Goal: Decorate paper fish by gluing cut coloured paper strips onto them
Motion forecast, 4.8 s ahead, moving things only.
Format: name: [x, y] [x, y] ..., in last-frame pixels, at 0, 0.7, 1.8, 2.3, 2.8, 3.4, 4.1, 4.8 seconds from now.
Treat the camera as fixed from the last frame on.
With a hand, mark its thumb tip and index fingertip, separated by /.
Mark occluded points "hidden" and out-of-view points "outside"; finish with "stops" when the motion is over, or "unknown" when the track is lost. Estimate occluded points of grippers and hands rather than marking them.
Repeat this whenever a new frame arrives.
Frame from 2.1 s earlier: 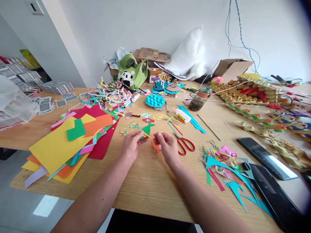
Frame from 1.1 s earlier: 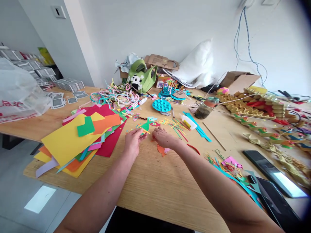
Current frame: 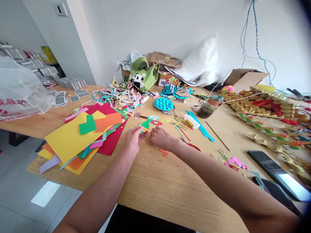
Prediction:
green paper fish: [145, 126] [154, 130] [154, 130] [158, 134] [159, 135] [159, 135] [157, 134] [157, 134]
left hand: [145, 127]/[143, 128] [151, 131]/[151, 130] [153, 131]/[151, 132] [158, 134]/[156, 134] [159, 136]/[158, 135] [160, 136]/[157, 136] [156, 134]/[154, 135] [156, 134]/[153, 135]
right hand: [152, 139]/[154, 141] [158, 135]/[159, 137] [163, 134]/[163, 135] [159, 137]/[164, 134] [158, 138]/[165, 136] [157, 139]/[164, 137] stops

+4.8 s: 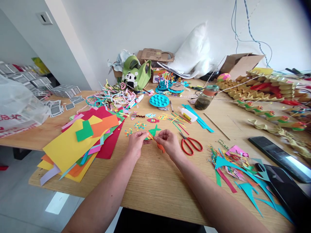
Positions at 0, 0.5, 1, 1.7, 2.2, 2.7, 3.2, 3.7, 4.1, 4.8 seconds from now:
right hand: [152, 137]/[159, 136] [152, 135]/[155, 140] [152, 136]/[157, 142] [152, 137]/[156, 143] [153, 137]/[155, 141] [152, 137]/[154, 141] [155, 133]/[154, 141] [156, 131]/[155, 141] [167, 126]/[166, 130] [187, 122]/[185, 125]

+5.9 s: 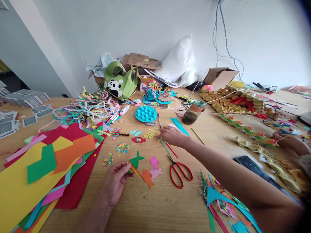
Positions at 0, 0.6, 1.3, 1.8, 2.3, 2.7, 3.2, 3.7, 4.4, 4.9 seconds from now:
green paper fish: [134, 163] [133, 163] [132, 163] [132, 163] [131, 163] [140, 179] [145, 181] [134, 169] [135, 169] [140, 175]
orange paper strip: [137, 172] [136, 172] [134, 171] [134, 170] [133, 172] [140, 191] [144, 193] [134, 176] [134, 177] hidden
yellow paper strip: hidden hidden hidden hidden [170, 134] [147, 178] [149, 168] [152, 169] [143, 175] [139, 182]
left hand: [132, 166]/[130, 165] [131, 165]/[130, 166] [131, 165]/[129, 164] [131, 165]/[129, 165] [130, 165]/[128, 167] [135, 179]/[134, 176] [142, 184]/[141, 181] [132, 171]/[131, 166] [133, 171]/[131, 167] [137, 180]/[135, 173]
right hand: [163, 136]/[164, 138] [161, 136]/[163, 137] [160, 137]/[160, 137] [157, 136]/[157, 137] [171, 127]/[172, 127] [150, 167]/[151, 167] [147, 172]/[149, 173] [152, 171]/[153, 169] [144, 178]/[152, 167] [141, 177]/[145, 171]

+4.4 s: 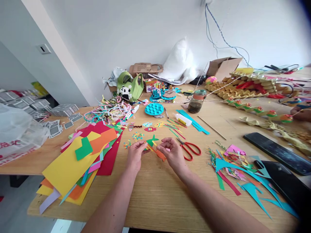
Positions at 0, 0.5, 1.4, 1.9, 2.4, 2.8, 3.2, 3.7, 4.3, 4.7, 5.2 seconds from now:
left hand: [149, 143]/[146, 143] [152, 146]/[150, 144] [152, 144]/[150, 143] [152, 144]/[151, 144] [153, 145]/[150, 145] [152, 145]/[151, 145] [152, 144]/[151, 145] [152, 144]/[150, 144] [154, 146]/[152, 145] stops
right hand: [157, 145]/[163, 142] [155, 148]/[158, 146] [154, 147]/[156, 152] [154, 148]/[156, 152] stops

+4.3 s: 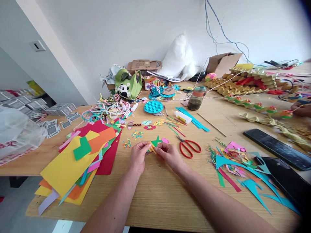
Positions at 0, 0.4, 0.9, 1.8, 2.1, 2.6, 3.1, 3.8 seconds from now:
green paper fish: [154, 144] [153, 144] [153, 144] [152, 143] [153, 143] [152, 143] [145, 139] [138, 136]
yellow paper strip: [153, 147] [152, 147] [152, 147] [152, 147] [153, 147] [153, 147] [151, 143] [145, 137]
red-handled scissors: [187, 146] [187, 146] [187, 146] [187, 146] [187, 146] [187, 146] [185, 147] [165, 145]
left hand: [154, 144]/[152, 143] [154, 145]/[152, 145] [153, 144]/[152, 144] [153, 145]/[152, 145] [153, 144]/[152, 145] [153, 145]/[151, 146] [146, 141]/[143, 142] [137, 139]/[136, 139]
right hand: [153, 148]/[157, 152] [152, 148]/[157, 153] [153, 148]/[156, 153] [154, 148]/[156, 153] [153, 148]/[156, 152] [154, 146]/[156, 151] [184, 142]/[188, 141] [164, 142]/[167, 145]

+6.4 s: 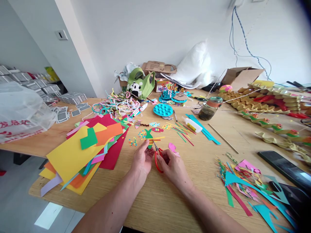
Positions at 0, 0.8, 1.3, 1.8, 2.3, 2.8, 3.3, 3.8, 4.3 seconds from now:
green paper fish: [149, 138] [149, 138] [136, 131] [137, 133] [137, 133] [138, 133] [138, 133] [151, 139] [155, 143]
yellow paper strip: [156, 138] [151, 139] [139, 133] [140, 134] [140, 135] [141, 135] [141, 134] [153, 142] [156, 147]
red-handled scissors: [158, 157] [158, 158] [159, 162] [157, 170] stops
short yellow paper strip offcut: hidden [161, 137] hidden hidden hidden hidden [151, 136] [160, 147] [163, 152]
left hand: [148, 141]/[147, 141] [148, 141]/[148, 141] [136, 134]/[134, 134] [136, 133]/[133, 135] [137, 134]/[135, 135] [138, 134]/[135, 136] [139, 134]/[136, 135] [150, 140]/[150, 139] [154, 144]/[154, 143]
right hand: [158, 155]/[160, 158] [158, 156]/[160, 161] [158, 160]/[159, 164] [157, 152]/[156, 153] [152, 149]/[154, 151] [154, 148]/[155, 149] [155, 144]/[154, 145] [159, 145]/[161, 147] [164, 147]/[164, 150]

